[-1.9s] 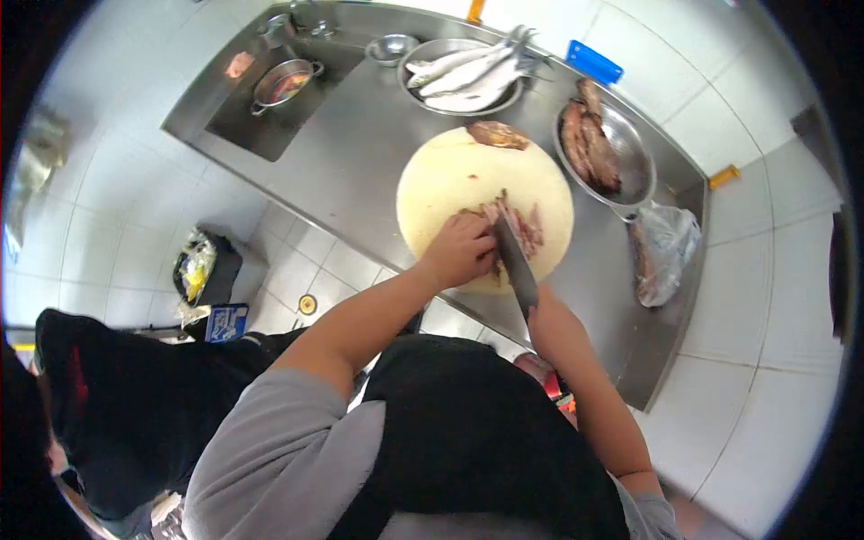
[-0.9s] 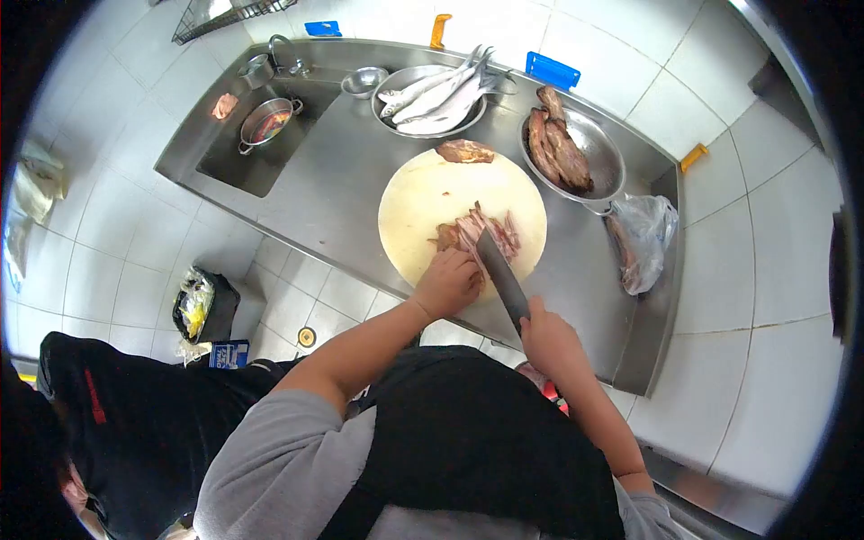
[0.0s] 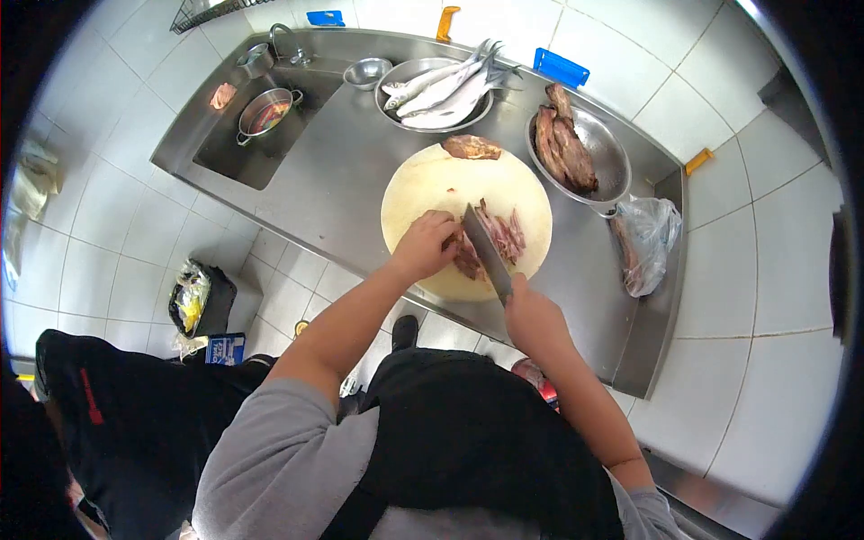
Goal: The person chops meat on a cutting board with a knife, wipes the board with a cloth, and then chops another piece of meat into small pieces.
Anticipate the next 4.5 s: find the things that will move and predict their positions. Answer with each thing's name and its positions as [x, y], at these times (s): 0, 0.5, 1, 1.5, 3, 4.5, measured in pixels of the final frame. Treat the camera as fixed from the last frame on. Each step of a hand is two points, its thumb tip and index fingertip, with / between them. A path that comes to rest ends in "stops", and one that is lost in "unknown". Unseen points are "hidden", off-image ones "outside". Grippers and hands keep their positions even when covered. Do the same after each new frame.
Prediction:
cleaver knife: [487, 252] [469, 240] [479, 242] [471, 246] [488, 251] [466, 241]
right hand: [514, 300]/[518, 295] [502, 285]/[505, 279] [508, 285]/[518, 275] [503, 289]/[505, 282] [512, 297]/[521, 289] [497, 283]/[500, 280]

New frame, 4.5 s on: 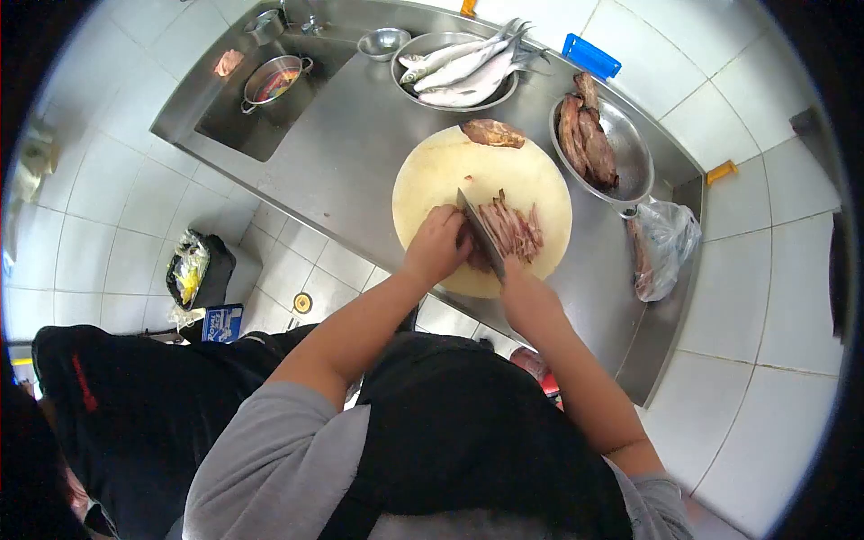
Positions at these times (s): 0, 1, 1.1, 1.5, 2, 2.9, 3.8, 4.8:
cleaver knife: [482, 235] [485, 244] [484, 243] [482, 241] [487, 252] [467, 234] [467, 235] [468, 253]
left hand: [467, 240]/[462, 222] [456, 234]/[457, 223] [456, 234]/[458, 223] [457, 233]/[459, 220] [466, 267]/[463, 238] [459, 241]/[452, 230] [451, 238]/[449, 229] [457, 260]/[453, 246]
right hand: [511, 282]/[514, 278] [509, 289]/[518, 282] [508, 287]/[517, 282] [504, 284]/[512, 276] [514, 290]/[517, 283] [498, 283]/[500, 277] [491, 278]/[499, 268] [495, 302]/[501, 293]

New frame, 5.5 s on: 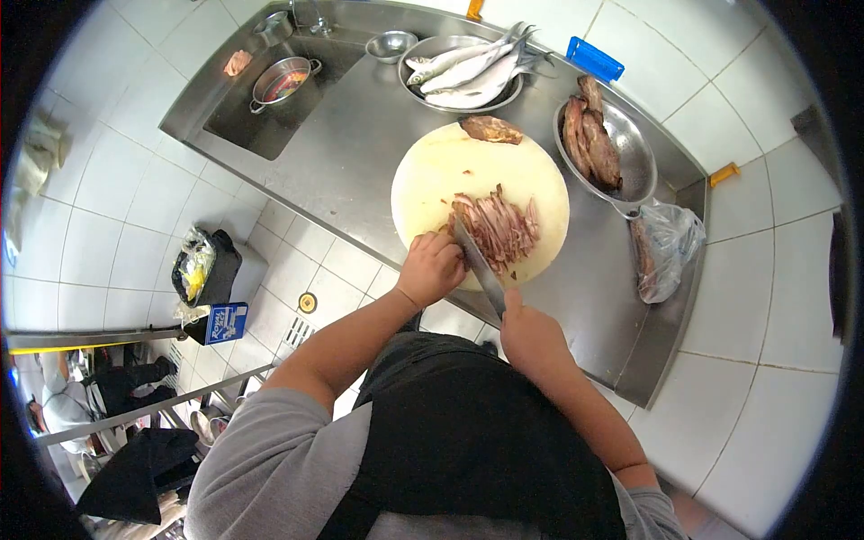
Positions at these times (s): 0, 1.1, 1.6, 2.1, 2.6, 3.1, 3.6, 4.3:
cleaver knife: [479, 266] [507, 267] [538, 263] [479, 260] [463, 264] [513, 235] [507, 218] [545, 199]
sliced cured meat: [495, 228] [491, 228] [485, 230] [502, 227] [493, 232] [490, 235] [489, 243] [474, 235]
left hand: [458, 266]/[458, 251] [441, 227]/[438, 218] [463, 204]/[463, 196] [431, 245]/[432, 235] [435, 251]/[434, 244] [450, 252]/[449, 235] [474, 275]/[506, 247] [433, 144]/[418, 128]
right hand: [513, 316]/[514, 309] [531, 315]/[539, 306] [555, 314]/[568, 306] [508, 306]/[515, 295] [494, 312]/[499, 302] [532, 294]/[537, 287] [539, 263]/[540, 259] [563, 239]/[570, 238]

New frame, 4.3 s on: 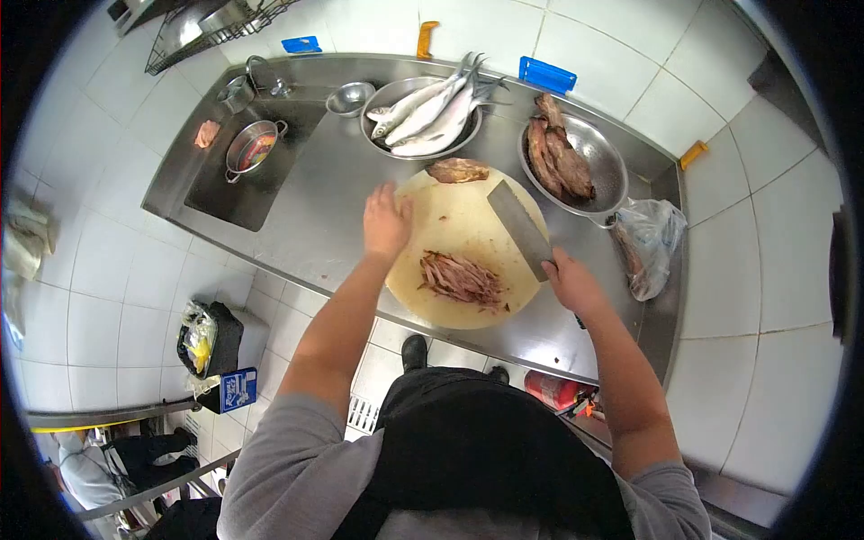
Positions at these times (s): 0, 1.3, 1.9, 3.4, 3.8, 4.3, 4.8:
cleaver knife: [521, 229] [568, 241] [570, 244] [571, 312] [560, 296] [543, 279] [569, 289]
sliced cured meat: [460, 278] [502, 295] [507, 295] stops
left hand: [406, 198]/[389, 184] [555, 333]/[569, 306] [492, 332]/[519, 272] [540, 311]/[536, 275] [537, 297]/[537, 275] [537, 293]/[535, 281] [532, 286]/[529, 277]
right hand: [545, 265]/[552, 261] [583, 282]/[588, 277] [583, 281]/[585, 275] [578, 360]/[588, 354] [574, 359]/[586, 306] [561, 353]/[560, 300] [584, 358]/[590, 301]

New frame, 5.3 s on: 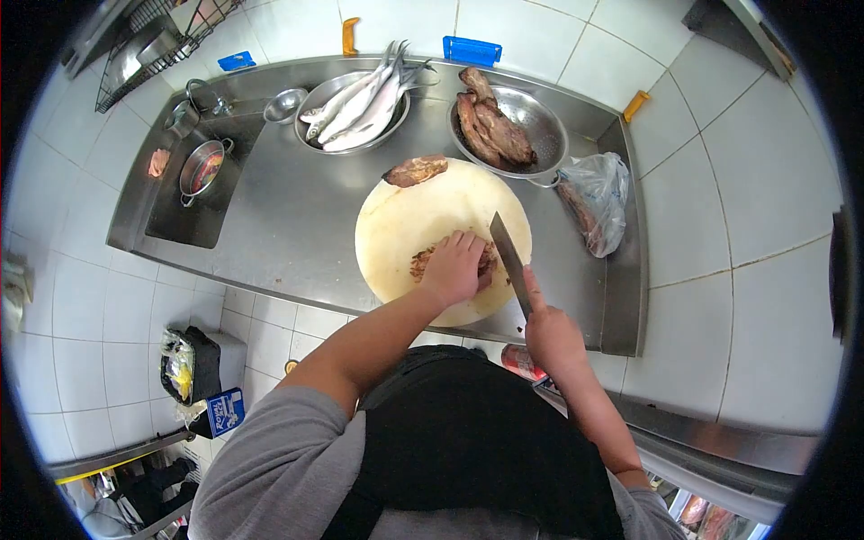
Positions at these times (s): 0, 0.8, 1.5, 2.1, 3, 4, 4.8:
cleaver knife: [512, 262] [492, 253] [494, 260] [489, 254] [474, 244] [473, 256] [477, 242]
sliced cured meat: [454, 262] [448, 260] [446, 259] [453, 261] [463, 253] [477, 248] [469, 249]
left hand: [488, 271]/[479, 247] [476, 259]/[475, 247] [473, 253]/[471, 241] [472, 245]/[468, 238] [460, 245]/[458, 239] [453, 243]/[449, 238] [459, 246]/[450, 229]
right hand: [538, 324]/[533, 267] [525, 321]/[512, 265] [524, 317]/[512, 260] [517, 311]/[509, 258] [504, 313]/[499, 264] [501, 322]/[495, 270] [509, 317]/[502, 260]

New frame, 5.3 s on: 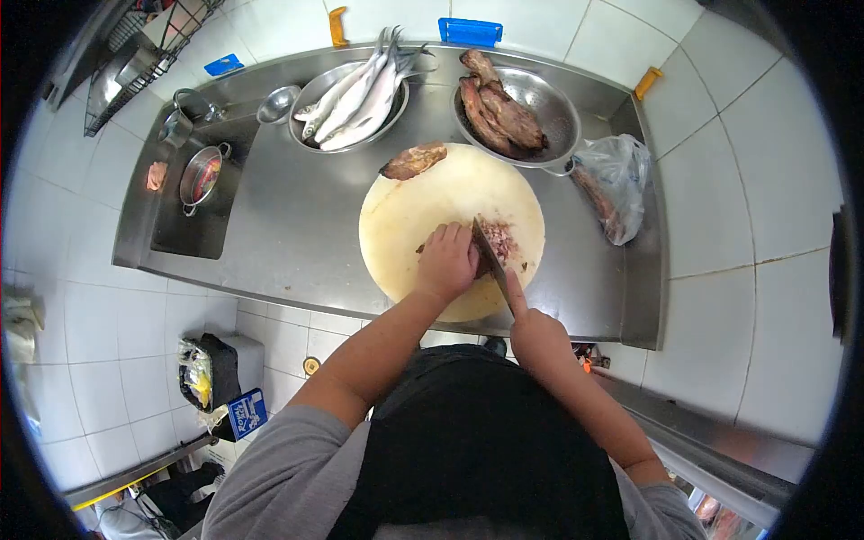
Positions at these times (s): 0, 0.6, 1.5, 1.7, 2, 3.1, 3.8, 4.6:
cleaver knife: [491, 259] [489, 259] [477, 251] [470, 241] [481, 256] [468, 247] [486, 268] [505, 283]
left hand: [473, 250]/[467, 238] [468, 249]/[463, 238] [463, 250]/[456, 242] [463, 248]/[457, 239] [458, 249]/[452, 240] [454, 250]/[450, 240] [451, 237]/[446, 231] [470, 283]/[448, 240]
right hand: [523, 326]/[515, 268] [529, 326]/[516, 266] [519, 315]/[504, 262] [511, 304]/[498, 251] [519, 310]/[507, 254] [504, 295]/[491, 244] [523, 316]/[515, 266] [546, 334]/[535, 288]

